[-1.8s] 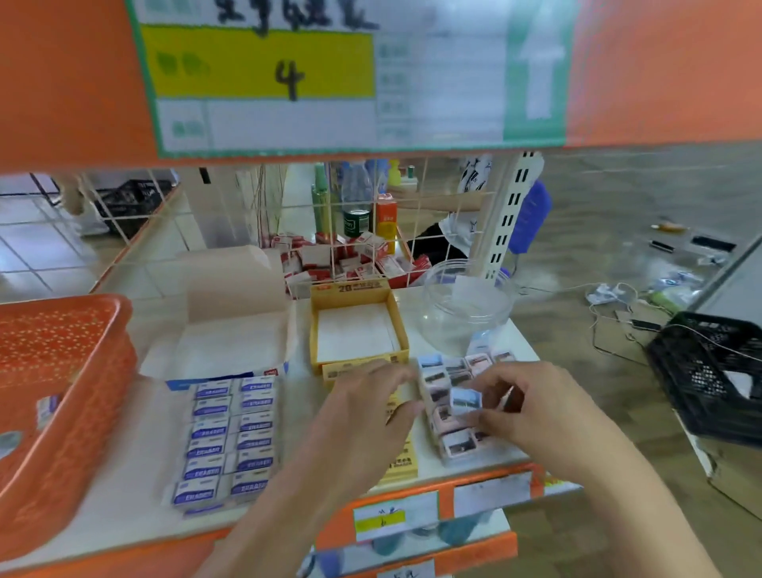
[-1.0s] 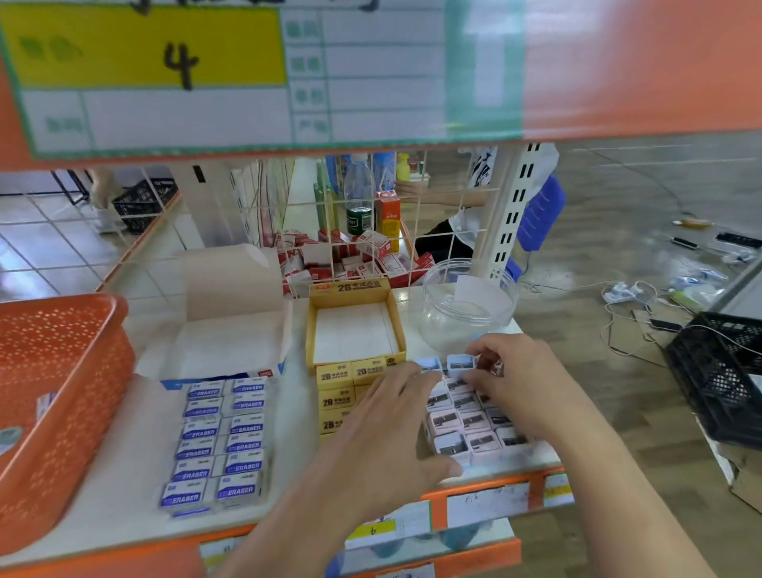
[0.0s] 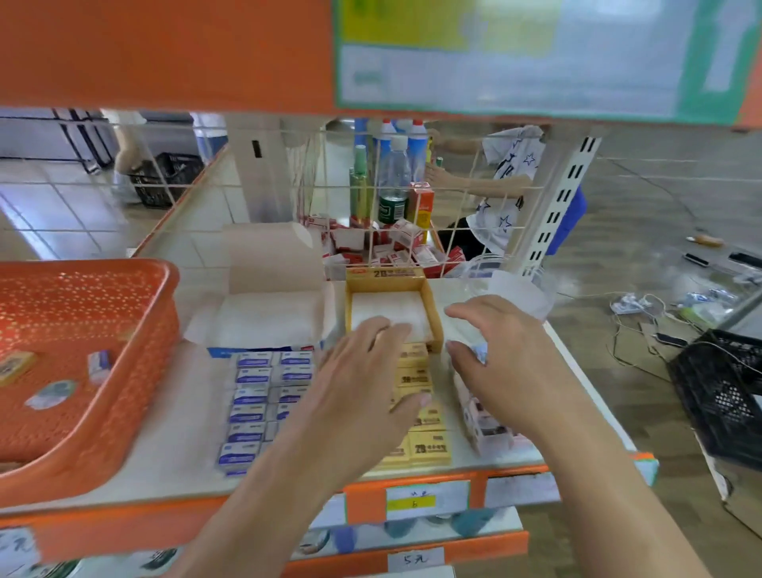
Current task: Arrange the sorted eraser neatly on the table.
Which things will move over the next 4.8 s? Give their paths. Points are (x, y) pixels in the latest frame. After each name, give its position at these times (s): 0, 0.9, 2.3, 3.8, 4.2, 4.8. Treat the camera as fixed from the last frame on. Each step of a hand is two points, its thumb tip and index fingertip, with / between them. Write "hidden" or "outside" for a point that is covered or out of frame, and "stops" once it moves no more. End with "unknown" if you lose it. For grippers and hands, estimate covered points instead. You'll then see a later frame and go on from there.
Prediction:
white and blue eraser: (99, 365) hidden (308, 385) hidden hidden hidden
left hand: (438, 380)/(419, 301) outside (247, 406)/(257, 383) (194, 369)/(197, 337) unknown
right hand: (447, 337)/(439, 303) (15, 371)/(17, 338) (285, 390)/(278, 378) (244, 350)/(235, 321) (27, 338)/(24, 321) (17, 455)/(26, 427)

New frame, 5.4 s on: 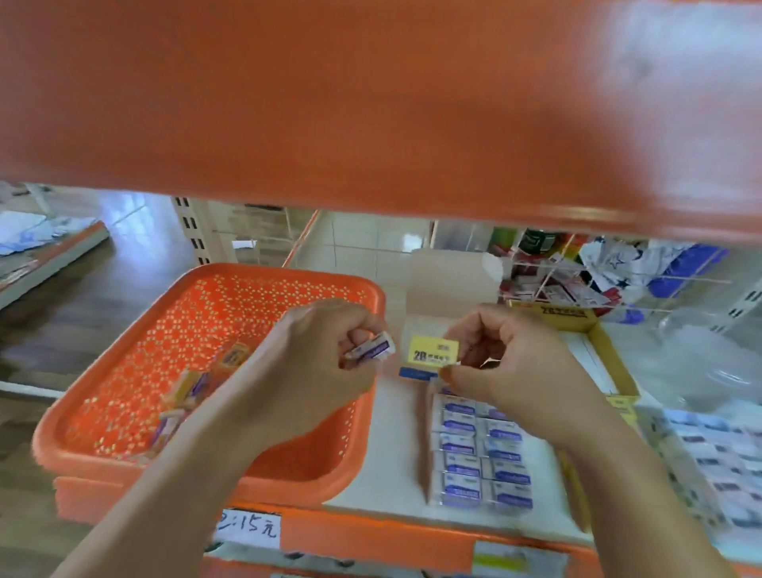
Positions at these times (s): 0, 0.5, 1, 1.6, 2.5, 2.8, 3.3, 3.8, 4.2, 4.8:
white and blue eraser: (371, 348) (591, 425) (650, 437) (603, 426) hidden hidden hidden hidden hidden hidden
yellow 2B eraser: (432, 352) (617, 409) (636, 434) (627, 431) hidden hidden (624, 431) stops
yellow 2B eraser: (235, 356) (235, 356) (235, 356) (235, 356) (235, 356) (235, 356) (247, 358) (259, 360) (281, 307) (546, 396)
yellow 2B eraser: (330, 344) (330, 344) (330, 344) (330, 344) (330, 344) (330, 344) (330, 344) (342, 324) (355, 300) (606, 413)
left hand: (376, 360)/(392, 342) (560, 419)/(578, 403) (611, 421)/(615, 400) (549, 426)/(550, 412) (499, 469)/(505, 450) (508, 450)/(505, 430) (277, 359)/(274, 331) (252, 372)/(261, 349) (307, 338)/(303, 300) (579, 415)/(574, 387)
right hand: (441, 377)/(446, 357) (618, 433)/(631, 413) (645, 437)/(633, 411) (641, 430)/(629, 401) (525, 413)/(520, 396) (528, 396)/(517, 378) (342, 330)/(335, 298) (317, 350)/(319, 338) (346, 327)/(366, 327) (612, 404)/(600, 404)

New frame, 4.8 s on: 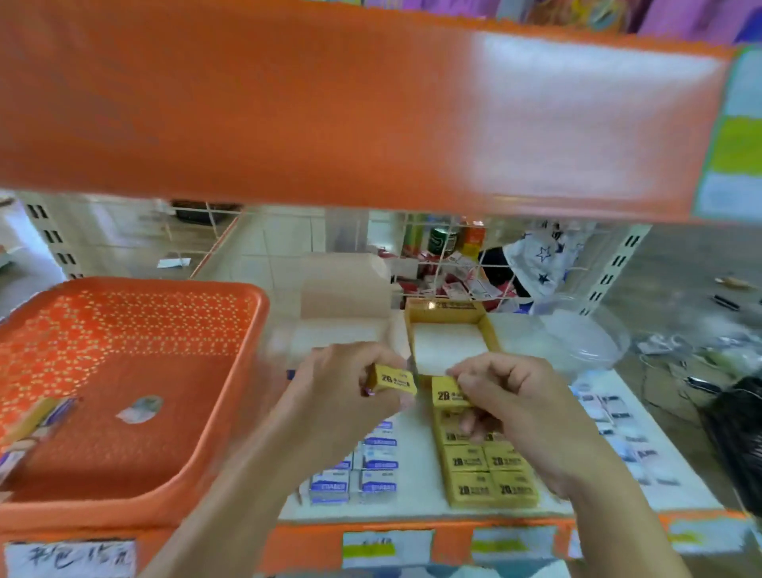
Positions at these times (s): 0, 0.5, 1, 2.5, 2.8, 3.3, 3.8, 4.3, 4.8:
yellow 2B eraser: (394, 380) (458, 411) (461, 409) hidden hidden hidden hidden hidden hidden
yellow 2B eraser: (450, 391) (501, 436) (503, 433) hidden hidden hidden hidden hidden hidden
white and blue eraser: (8, 462) (8, 462) (8, 462) (8, 462) (12, 451) (17, 434) (22, 418) (13, 403) (167, 331)
white and blue eraser: (55, 416) (55, 416) (55, 416) (55, 416) hidden hidden hidden (107, 404) (251, 336)
left hand: (421, 394)/(418, 369) (470, 408)/(472, 373) (473, 400)/(475, 375) (342, 354)/(335, 304) (108, 376)/(115, 348) (26, 433)/(32, 430) (9, 409)/(16, 405) (27, 404)/(43, 379) (180, 339)/(214, 308)
right hand: (460, 382)/(447, 383) (497, 456)/(503, 435) (496, 424)/(503, 416) (360, 360)/(351, 307) (170, 362)/(168, 325) (86, 388)/(36, 379) (84, 409)/(67, 400) (108, 404)/(124, 390) (248, 356)/(247, 345)

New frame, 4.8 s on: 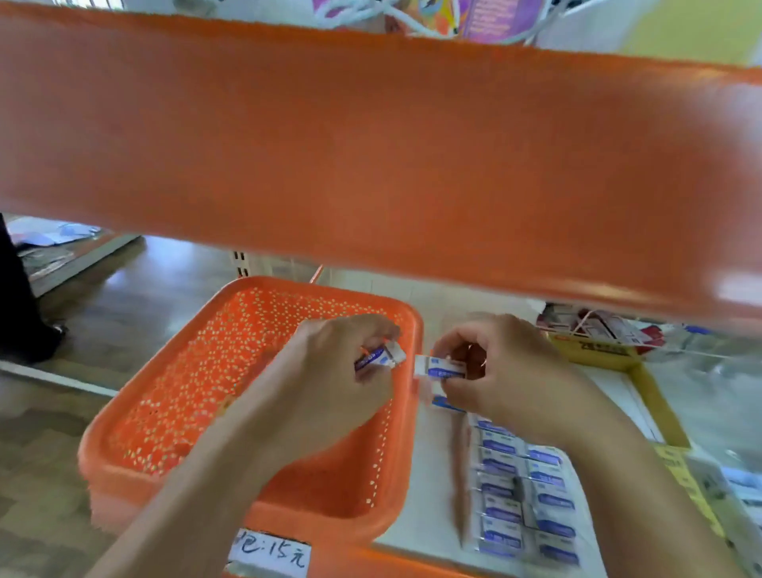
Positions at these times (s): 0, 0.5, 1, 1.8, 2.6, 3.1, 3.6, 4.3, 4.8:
white and blue eraser: (379, 356) (607, 458) (583, 448) (497, 482) (492, 480) (490, 478) (491, 466) (488, 463) (501, 489)
white and blue eraser: (441, 367) (680, 467) (671, 495) (576, 484) (570, 526) (573, 504) (578, 486) hidden hidden
left hand: (379, 362)/(410, 334) (617, 459)/(620, 454) (568, 456)/(586, 437) (483, 494)/(500, 466) (490, 499)/(499, 481) (492, 481)/(530, 451) (481, 463)/(519, 457) (492, 473)/(516, 450) (474, 456)/(477, 477)
right hand: (436, 388)/(433, 375) (667, 488)/(668, 475) (649, 498)/(646, 480) (564, 482)/(548, 461) (553, 521)/(540, 502) (550, 508)/(549, 496) (548, 479)/(559, 483) (549, 448)/(543, 457) (564, 470)/(566, 484)

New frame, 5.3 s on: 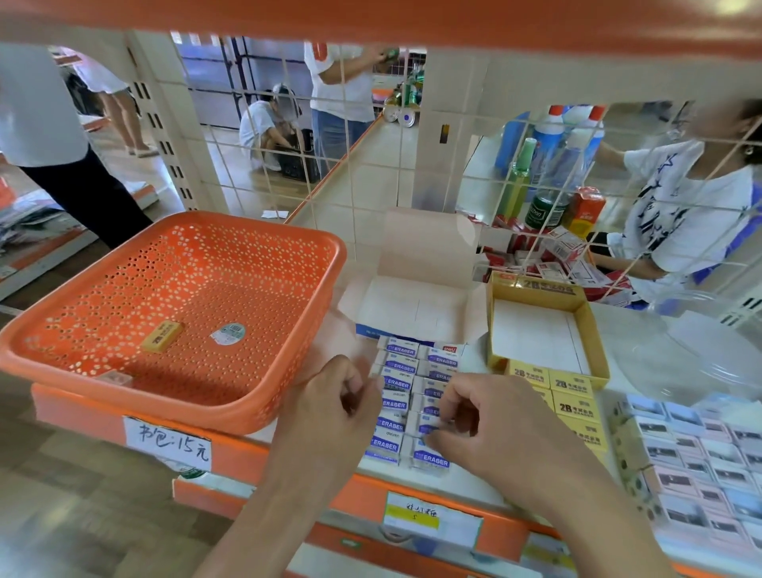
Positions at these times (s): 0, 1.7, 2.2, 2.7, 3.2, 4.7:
yellow 2B eraser: (161, 336) (186, 342) (398, 282) (579, 410) (690, 455) hidden
pale pink pencil sharpener: (114, 379) (104, 295) (313, 281) (512, 383) (616, 433) outside
left hand: (382, 374)/(353, 404) (138, 314)/(153, 298) (340, 311)/(350, 273) (528, 416)/(548, 376) (631, 459)/(629, 438) (720, 464)/(730, 414)
right hand: (424, 426)/(443, 426) (200, 345)/(201, 327) (381, 303)/(407, 291) (569, 435)/(576, 402) (675, 472)/(682, 447) (750, 488)/(760, 469)

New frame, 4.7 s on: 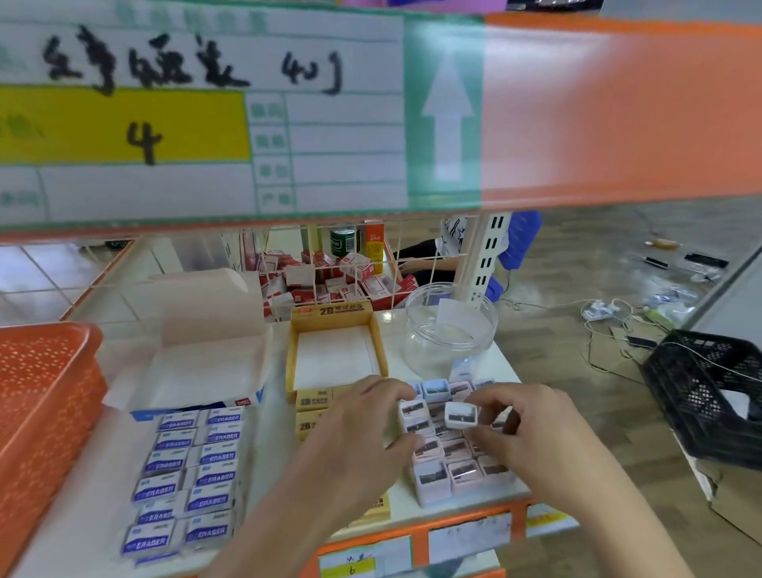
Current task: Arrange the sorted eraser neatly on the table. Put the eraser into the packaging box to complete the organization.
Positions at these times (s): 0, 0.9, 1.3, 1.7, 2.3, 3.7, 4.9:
pale pink pencil sharpener: (461, 415) (443, 406) hidden hidden hidden hidden hidden
orange plastic basket: (33, 429) (33, 429) (33, 429) (33, 429) outside outside outside
white and blue eraser: hidden hidden hidden hidden hidden (187, 420) (192, 363)
white and blue eraser: hidden hidden hidden hidden hidden (221, 414) (216, 356)
left hand: (432, 425)/(431, 381) (404, 397)/(410, 376) (154, 441)/(166, 417) outside outside (170, 414)/(163, 419) (166, 345)/(183, 334)
right hand: (463, 432)/(454, 417) (447, 400)/(442, 389) (197, 407)/(183, 365) outside outside (211, 407)/(223, 406) (226, 346)/(228, 337)

